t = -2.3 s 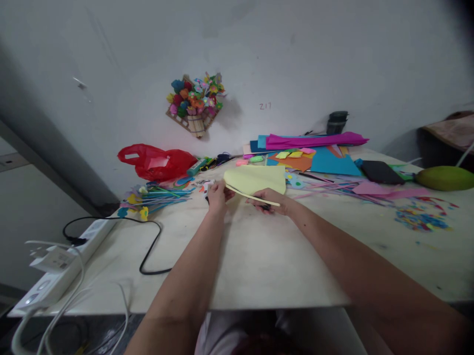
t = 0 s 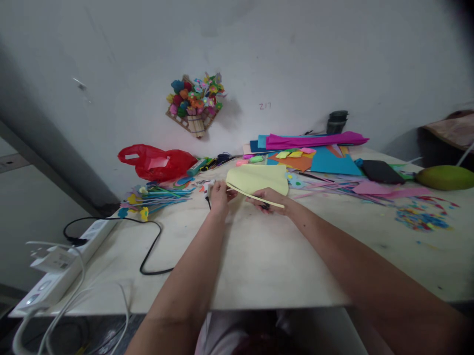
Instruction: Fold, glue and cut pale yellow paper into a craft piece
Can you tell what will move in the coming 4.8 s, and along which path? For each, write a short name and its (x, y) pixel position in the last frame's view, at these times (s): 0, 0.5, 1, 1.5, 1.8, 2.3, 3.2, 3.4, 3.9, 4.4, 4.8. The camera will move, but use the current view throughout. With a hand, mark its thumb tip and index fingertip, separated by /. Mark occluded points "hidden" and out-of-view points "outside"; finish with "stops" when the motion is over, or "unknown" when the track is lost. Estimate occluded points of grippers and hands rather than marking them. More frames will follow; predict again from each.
left hand: (227, 180)/(226, 186) (228, 179)/(227, 185) (230, 180)/(229, 184) (233, 181)/(231, 186) (234, 182)/(230, 187) (238, 184)/(233, 187) (235, 183)/(231, 187) stops

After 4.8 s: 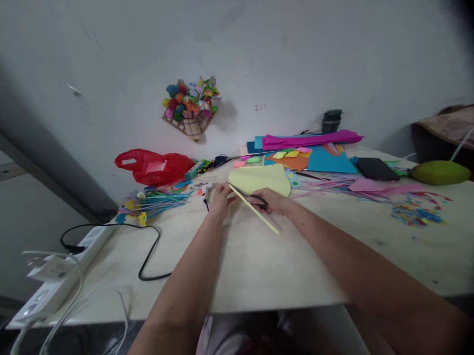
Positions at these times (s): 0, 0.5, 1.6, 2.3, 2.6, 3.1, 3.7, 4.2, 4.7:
right hand: (249, 202)/(256, 206) (248, 201)/(254, 204) (246, 201)/(252, 204) (244, 199)/(253, 204) (243, 199)/(252, 205) (242, 197)/(249, 204) stops

